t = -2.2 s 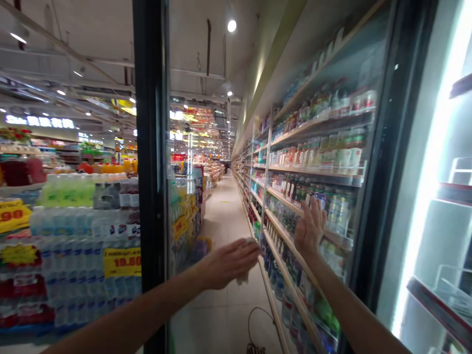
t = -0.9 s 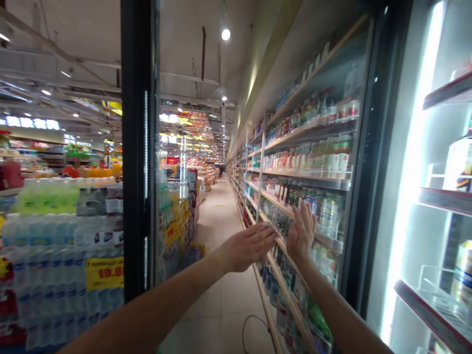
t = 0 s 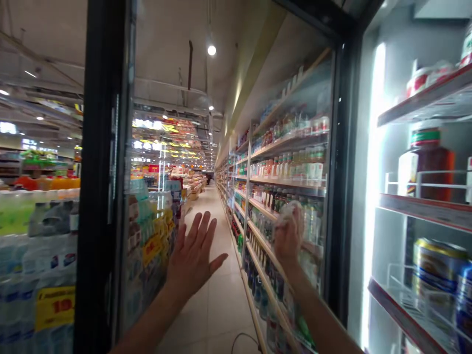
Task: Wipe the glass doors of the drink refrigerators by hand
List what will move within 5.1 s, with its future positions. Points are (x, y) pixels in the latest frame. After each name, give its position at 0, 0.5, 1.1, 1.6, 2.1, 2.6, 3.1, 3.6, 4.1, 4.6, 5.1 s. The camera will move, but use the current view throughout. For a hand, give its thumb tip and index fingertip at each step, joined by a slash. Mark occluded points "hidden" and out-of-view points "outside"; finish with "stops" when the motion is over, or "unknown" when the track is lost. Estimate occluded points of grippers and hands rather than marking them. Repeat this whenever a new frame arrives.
white cleaning cloth: (288, 216) (272, 228) (272, 216) (290, 200) (294, 189) (317, 175) (301, 168) (275, 145) (232, 151) (189, 155) (199, 160)
left hand: (227, 251)/(215, 219) (226, 251)/(214, 219) (225, 250)/(215, 219) (225, 251)/(214, 219) (213, 234)/(207, 206) (209, 219)/(198, 191) (207, 206)/(202, 180) (205, 168)/(194, 139) (203, 170)/(190, 139) (172, 164)/(151, 126) (163, 165)/(144, 127)
right hand: (278, 230)/(282, 214) (269, 240)/(267, 226) (268, 229)/(265, 217) (283, 208)/(283, 195) (282, 194)/(285, 182) (304, 177)/(308, 168) (286, 172)/(291, 162) (267, 155)/(268, 139) (236, 165)/(229, 148) (196, 172)/(181, 155) (204, 174)/(193, 158)

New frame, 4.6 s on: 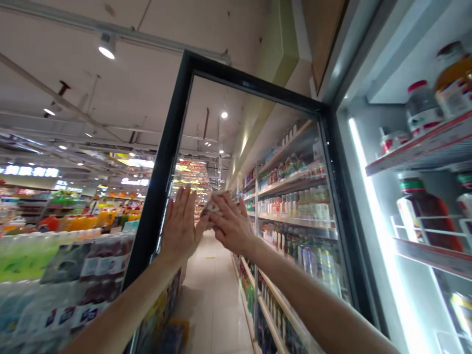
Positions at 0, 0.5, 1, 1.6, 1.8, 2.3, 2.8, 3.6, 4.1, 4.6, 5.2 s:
white cleaning cloth: (216, 206) (223, 209) (295, 207) (260, 235) (309, 223) (318, 231) (299, 227) (317, 246) (284, 255) (254, 286) (319, 274)
left hand: (205, 215)/(196, 190) (201, 218)/(193, 192) (230, 247)/(229, 221) (234, 249)/(230, 223) (234, 249)/(229, 222) (234, 250)/(231, 225) (235, 250)/(233, 224) (241, 268)/(238, 240) (242, 267)/(239, 238) (242, 296)/(238, 264) (243, 334)/(242, 300)
right hand: (221, 219)/(210, 206) (227, 221)/(219, 208) (281, 215)/(282, 202) (271, 242)/(265, 227) (296, 231)/(296, 217) (304, 233)/(307, 220) (289, 236)/(291, 221) (307, 254)/(316, 238) (280, 267)/(282, 245) (264, 301)/(258, 278) (308, 286)/(315, 266)

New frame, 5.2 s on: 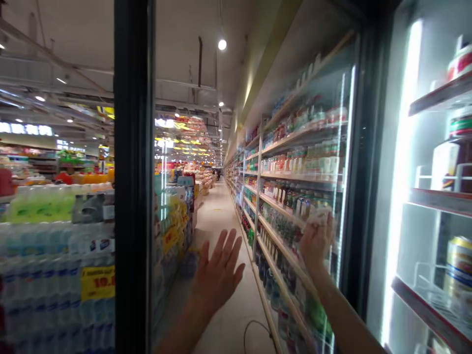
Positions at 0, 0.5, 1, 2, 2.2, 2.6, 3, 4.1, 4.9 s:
white cleaning cloth: (319, 220) (300, 229) (269, 243) (311, 243) (285, 248) (264, 247) (287, 228) (328, 235) (304, 238)
left hand: (243, 264)/(242, 239) (241, 264)/(240, 241) (239, 262)/(239, 240) (237, 259)/(238, 238) (238, 259)/(239, 237) (230, 263)/(227, 241) stops
right hand: (306, 230)/(316, 214) (288, 242)/(296, 224) (271, 253)/(269, 236) (296, 255)/(303, 238) (278, 260)/(281, 241) (271, 256)/(270, 239) (281, 239)/(286, 221) (313, 240)/(326, 226) (288, 248)/(298, 231)

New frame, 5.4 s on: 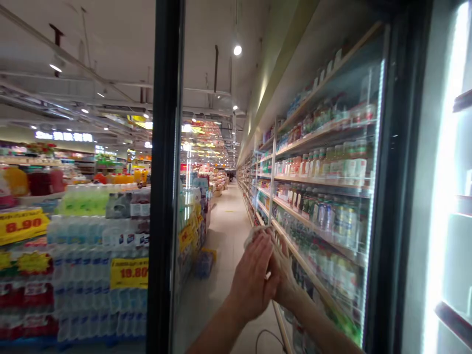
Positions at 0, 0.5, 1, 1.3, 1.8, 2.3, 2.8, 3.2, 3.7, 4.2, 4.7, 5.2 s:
white cleaning cloth: (257, 239) (264, 276) (260, 264) (238, 219) (259, 261) (242, 209) (236, 209) (235, 197) (262, 261) (257, 241) (246, 182) (270, 212)
left hand: (275, 284)/(274, 253) (262, 289)/(275, 277) (257, 277)/(269, 261) (234, 243)/(244, 225) (250, 269)/(265, 254) (242, 235)/(250, 216) (238, 238)/(246, 219) (238, 229)/(244, 208) (250, 273)/(265, 257) (250, 260)/(264, 243) (258, 222)/(262, 200) (263, 216)/(269, 193)
right hand: (265, 267)/(266, 242) (300, 246)/(304, 227) (300, 246)/(303, 228) (300, 246)/(303, 228) (297, 245)/(300, 227) (297, 244)/(300, 227) (297, 244)/(299, 227) (298, 245)/(301, 228) (298, 245)/(300, 228) (299, 245)/(301, 228) (298, 246)/(300, 229) (299, 225)/(304, 206)

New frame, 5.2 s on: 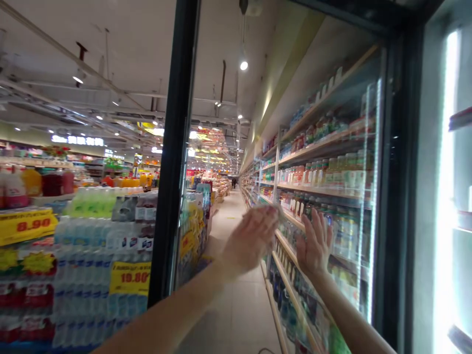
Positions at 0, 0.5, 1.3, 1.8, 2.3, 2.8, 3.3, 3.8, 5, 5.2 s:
white cleaning cloth: (270, 220) (268, 217) (283, 204) (273, 203) (357, 207) (356, 195) (361, 186) (351, 176) (269, 147) (264, 166)
left hand: (263, 223)/(269, 201) (260, 221)/(267, 202) (275, 216)/(283, 197) (272, 221)/(280, 198) (247, 213)/(245, 187) (247, 211)/(244, 185) (245, 210)/(245, 185) (218, 189)/(208, 164) stops
right hand: (299, 234)/(304, 215) (297, 234)/(301, 216) (296, 236)/(301, 219) (281, 223)/(286, 200) (347, 208)/(353, 194) (347, 196)/(346, 184) (351, 195)/(351, 178) (339, 176)/(341, 164) (265, 163)/(259, 146) (261, 179)/(254, 164)

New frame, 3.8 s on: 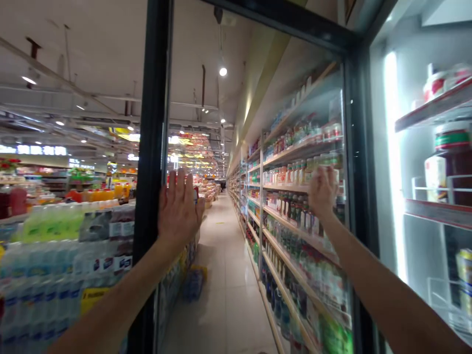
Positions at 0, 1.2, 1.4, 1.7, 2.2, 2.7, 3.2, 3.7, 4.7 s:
white cleaning cloth: (322, 176) (249, 154) (245, 172) (234, 174) (217, 194) (278, 180) (306, 193) (313, 206) (259, 234)
left hand: (200, 198)/(188, 174) (202, 199)/(191, 175) (201, 200)/(191, 176) (201, 200)/(193, 175) (200, 200)/(193, 177) (209, 200)/(196, 176) (227, 218)/(221, 195) (236, 242)/(233, 220) (233, 239)/(231, 219)
right hand: (313, 177)/(313, 166) (245, 169)/(239, 154) (243, 185)/(236, 171) (233, 190)/(224, 176) (225, 204)/(213, 193) (269, 193)/(267, 177) (289, 200)/(296, 186) (302, 214)/(308, 198) (265, 245)/(256, 231)

